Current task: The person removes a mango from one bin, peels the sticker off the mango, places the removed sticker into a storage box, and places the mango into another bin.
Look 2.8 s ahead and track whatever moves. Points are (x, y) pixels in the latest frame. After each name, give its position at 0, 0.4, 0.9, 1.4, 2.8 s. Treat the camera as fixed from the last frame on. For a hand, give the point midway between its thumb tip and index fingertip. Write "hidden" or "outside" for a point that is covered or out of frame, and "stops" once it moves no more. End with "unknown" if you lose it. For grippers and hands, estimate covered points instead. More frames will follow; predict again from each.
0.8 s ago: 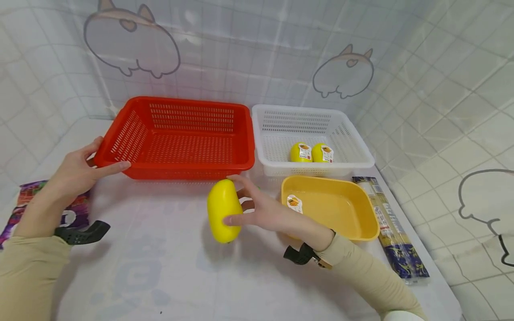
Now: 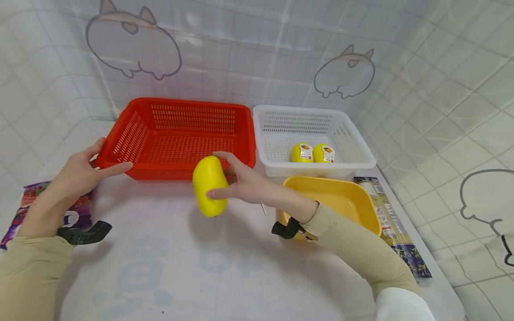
plain yellow mango: (210, 185) (201, 170) (191, 150) (183, 140) (183, 133)
right hand: (201, 173) (192, 157) (180, 137) (169, 126) (170, 122)

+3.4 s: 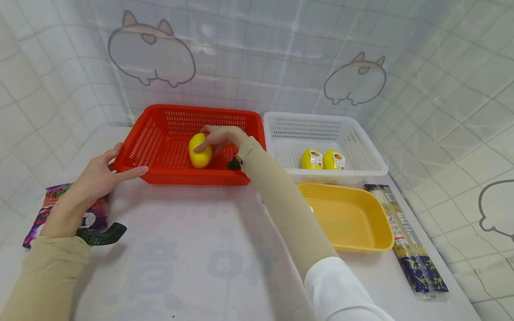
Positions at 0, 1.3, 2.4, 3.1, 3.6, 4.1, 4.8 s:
right hand: (187, 142) (186, 146) (186, 146) (190, 141) (197, 143) (204, 138) (210, 139)

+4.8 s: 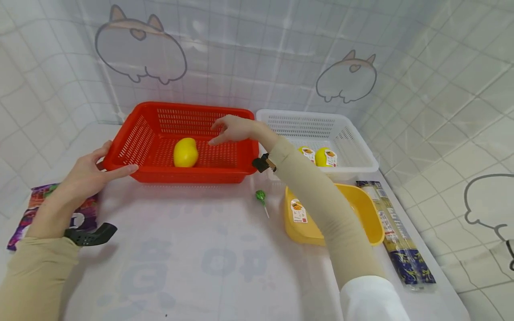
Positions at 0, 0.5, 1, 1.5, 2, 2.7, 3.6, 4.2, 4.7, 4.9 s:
right hand: (202, 137) (213, 141) (233, 139) (263, 140) (276, 142) (290, 140) (295, 154) (291, 156) (285, 156) (285, 157)

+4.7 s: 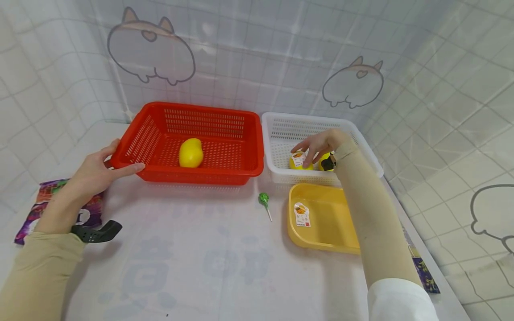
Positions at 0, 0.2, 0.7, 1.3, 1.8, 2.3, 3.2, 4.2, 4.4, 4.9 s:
yellow mango with sticker: (301, 161) (301, 162) (299, 162) (301, 160) (303, 158) (305, 156) (305, 153) (303, 149) stops
right hand: (290, 159) (289, 160) (289, 161) (289, 159) (292, 155) (293, 153) (295, 149) stops

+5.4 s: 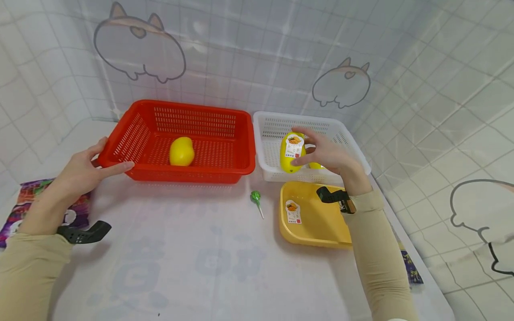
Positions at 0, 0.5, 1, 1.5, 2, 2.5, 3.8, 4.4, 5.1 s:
yellow mango with sticker: (292, 152) (289, 158) (284, 169) (268, 187) (251, 206) (240, 216) (236, 231) stops
left hand: (105, 148) (106, 148) (105, 147) (105, 147) (105, 148) (105, 148) (110, 144) (200, 190) (227, 229)
right hand: (285, 146) (282, 152) (276, 163) (259, 182) (241, 201) (229, 213) (228, 224) stops

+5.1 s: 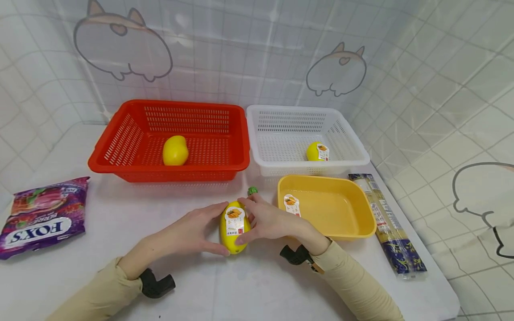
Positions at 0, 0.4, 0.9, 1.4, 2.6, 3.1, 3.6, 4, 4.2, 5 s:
right hand: (228, 222) (230, 221) (230, 220) (236, 212) stops

